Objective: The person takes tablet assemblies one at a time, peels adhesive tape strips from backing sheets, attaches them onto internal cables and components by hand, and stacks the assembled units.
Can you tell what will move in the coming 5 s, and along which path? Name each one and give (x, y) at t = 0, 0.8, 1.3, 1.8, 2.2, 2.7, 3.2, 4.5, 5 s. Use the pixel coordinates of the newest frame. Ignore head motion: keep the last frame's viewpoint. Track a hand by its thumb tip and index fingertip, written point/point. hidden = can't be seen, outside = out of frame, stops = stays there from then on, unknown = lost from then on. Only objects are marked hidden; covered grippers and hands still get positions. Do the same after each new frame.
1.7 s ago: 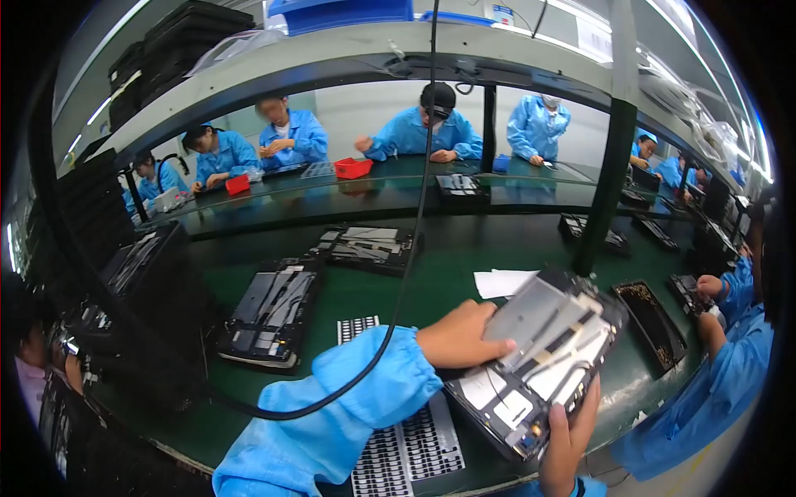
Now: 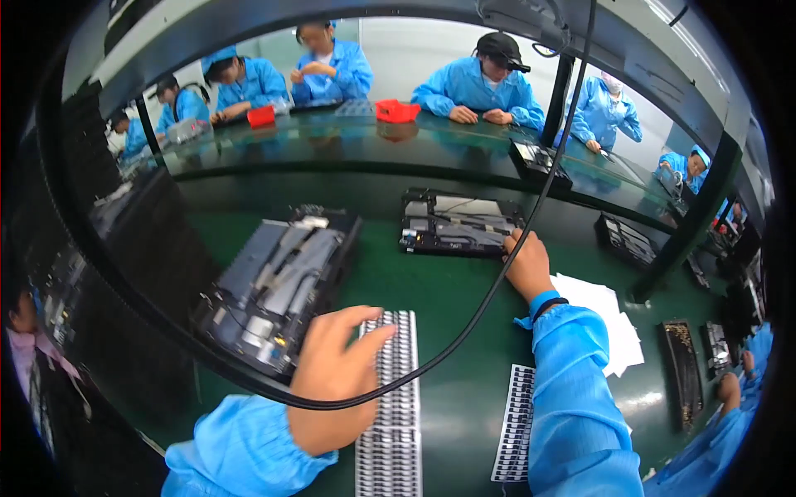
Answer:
open tablet assembly: (460, 224) (492, 175) (612, 350) (568, 417) (579, 413) (579, 413) (579, 413) (588, 415) (581, 409)
short sheet of black tape strips: (517, 422) (517, 422) (501, 417) (466, 444) (464, 442) (461, 439) (467, 434) (487, 412) (487, 412)
left hand: (364, 359)/(387, 331) (450, 223)/(403, 151) (489, 462)/(508, 424) (452, 496)/(466, 452) (444, 496)/(470, 459) outside/(482, 470) (459, 485)/(489, 449) (616, 343)/(637, 320) (530, 487)/(553, 479)
right hand: (509, 256)/(506, 248) (581, 189)/(580, 196) (690, 368)/(685, 359) (650, 421)/(654, 418) (500, 489)/(502, 485) (497, 485)/(507, 478) (538, 492)/(548, 489) (620, 468)/(625, 464) (583, 474)/(587, 471)

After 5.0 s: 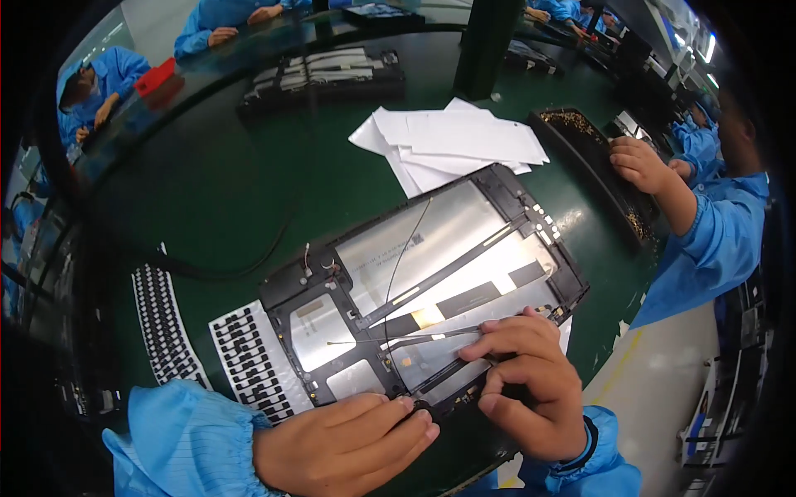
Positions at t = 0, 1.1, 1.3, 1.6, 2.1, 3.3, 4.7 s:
open tablet assembly: (423, 298) (428, 299) (431, 297) (431, 298) (412, 303) (437, 322) (466, 260)
short sheet of black tape strips: (259, 367) (259, 367) (259, 367) (259, 367) (259, 367) (274, 395) (225, 328)
left hand: (397, 448)/(426, 429) (415, 458)/(445, 432) (415, 450)/(445, 429) (418, 461)/(440, 430) (406, 464)/(430, 436) (308, 481)/(317, 440) (527, 397)/(541, 352)
right hand: (483, 403)/(486, 398) (483, 403)/(489, 398) (505, 408)/(511, 397) (487, 408)/(489, 396) (499, 390)/(493, 383) (409, 485)/(411, 482) (571, 333)/(573, 317)

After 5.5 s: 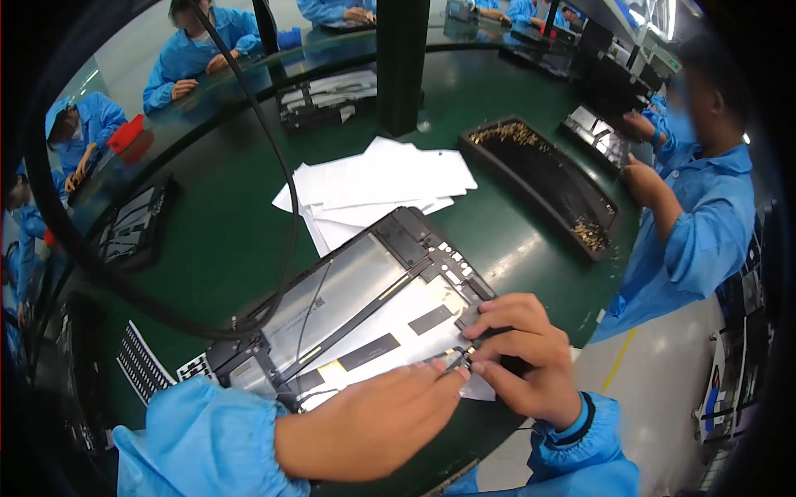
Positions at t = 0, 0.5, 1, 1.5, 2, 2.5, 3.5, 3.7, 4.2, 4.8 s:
open tablet assembly: (354, 321) (375, 312) (105, 310) (99, 344) (74, 371) stops
open tablet assembly: (134, 224) (134, 224) (134, 224) (134, 224) (125, 243) (146, 146) (285, 379) (285, 379) (285, 367) (288, 366)
long sheet of black tape strips: (147, 370) (147, 370) (147, 370) (147, 370) (147, 370) (175, 409) (166, 435) stops
short sheet of black tape strips: (195, 370) (195, 370) (195, 370) (195, 370) (195, 370) (195, 370) (216, 450) (219, 452) (197, 433) (197, 433)
left hand: (417, 430)/(459, 396) (320, 296)/(300, 269) (64, 328)/(67, 305) (68, 370)/(67, 362) (62, 414)/(51, 396) (213, 452)/(192, 417) outside/(274, 491) outside/(277, 491) outside/(303, 483) (293, 483)/(305, 470)
right hand: (483, 365)/(483, 356) (388, 438)/(426, 392) (120, 412)/(123, 312) (92, 393)/(92, 352) (145, 233)/(155, 223) (160, 104)/(165, 101) (312, 496)/(301, 495) outside/(294, 496) (355, 458)/(350, 457) (339, 454)/(337, 451)

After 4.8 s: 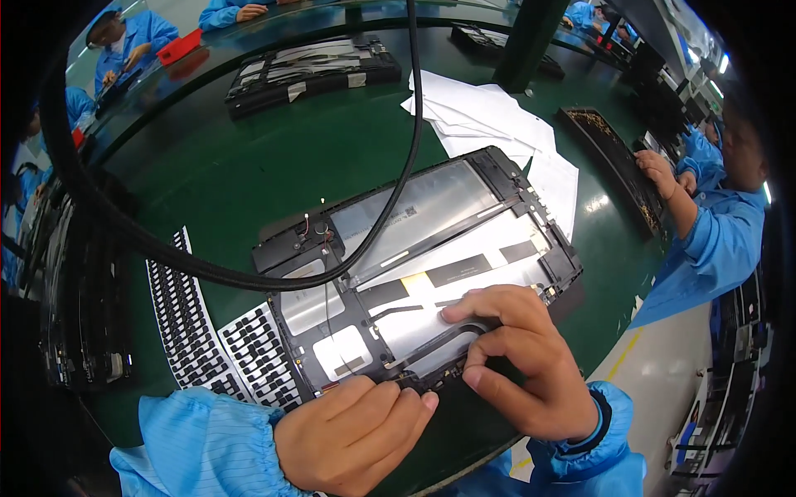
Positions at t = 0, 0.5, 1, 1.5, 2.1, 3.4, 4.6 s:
open tablet assembly: (417, 273) (417, 273) (413, 277) (421, 281) (439, 265) (438, 246) (427, 255)
short sheet of black tape strips: (264, 360) (264, 360) (264, 360) (289, 368) (321, 394) stops
left hand: (395, 424)/(427, 402) (409, 422)/(435, 399) (410, 422)/(440, 396) (343, 460)/(358, 441) (452, 423)/(492, 391) (507, 368)/(533, 332) (494, 363)/(519, 326)
right hand: (473, 376)/(477, 370) (490, 382)/(495, 364) (480, 367)/(483, 358) (394, 443)/(393, 439) (580, 315)/(580, 315) (550, 322)/(554, 305) (530, 321)/(538, 309)

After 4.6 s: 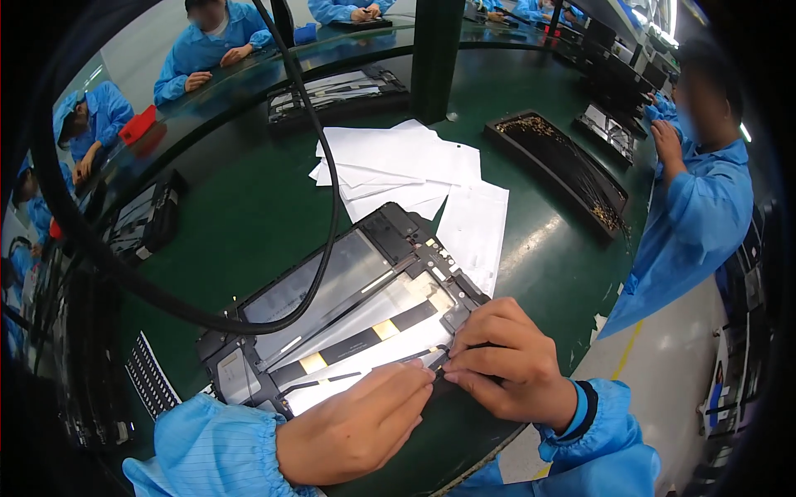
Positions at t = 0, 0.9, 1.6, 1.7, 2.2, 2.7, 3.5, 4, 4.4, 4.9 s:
open tablet assembly: (346, 323) (369, 325) (85, 291) (64, 327) (83, 361) (85, 358) (71, 360) stops
open tablet assembly: (143, 217) (143, 217) (143, 217) (143, 217) (143, 217) (71, 258) (307, 251) (397, 330) (313, 386) (313, 386)
short sheet of black tape strips: (269, 450) (269, 450) (269, 450) (269, 450) (269, 450) (269, 450) (269, 450) (267, 461) (277, 469) (254, 447)
left hand: (415, 420)/(430, 387) (306, 296)/(300, 259) (54, 295)/(60, 270) (44, 339)/(48, 327) (56, 370)/(63, 381) (58, 372)/(54, 363) (262, 495)/(248, 473) outside/(281, 481) (269, 454)/(237, 418) (224, 405)/(210, 371)
right hand: (454, 376)/(453, 367) (464, 419)/(475, 411) (84, 312)/(109, 242) (68, 348)/(81, 283) (132, 230)/(148, 231) (116, 239)/(120, 235) (432, 127)/(407, 134) (502, 251)/(500, 243) (243, 403)/(241, 391) outside

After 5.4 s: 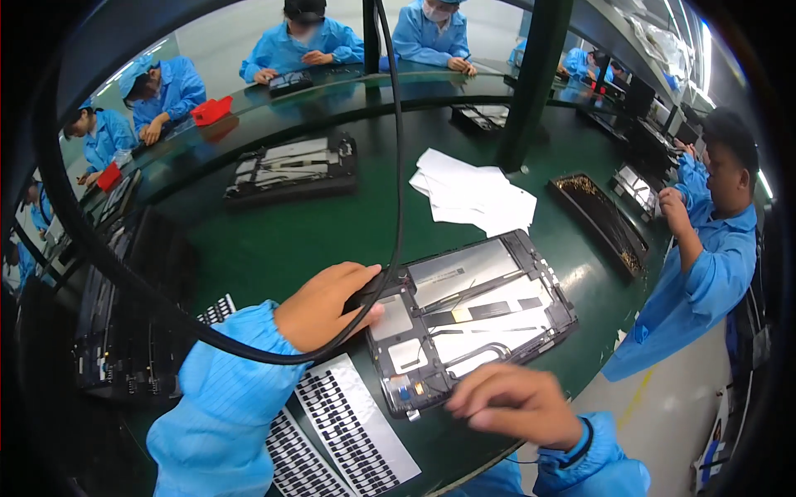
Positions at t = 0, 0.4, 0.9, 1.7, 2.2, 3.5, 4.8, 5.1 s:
open tablet assembly: (292, 168) (292, 168) (292, 168) (292, 168) (292, 168) (292, 168) (433, 114) (597, 254)
left hand: (375, 310)/(375, 271) (436, 422)/(459, 400) (432, 425)/(457, 403) (452, 423)/(477, 400) (452, 422)/(477, 407) (434, 393)/(464, 379) (380, 312)/(376, 267) (390, 344)/(369, 273)
right hand: (476, 422)/(472, 417) (506, 388)/(510, 384) (495, 386)/(504, 380) (517, 389)/(517, 378) (507, 383)/(512, 374) (543, 357)/(540, 343) (554, 145)/(542, 101) (646, 292)/(637, 283)

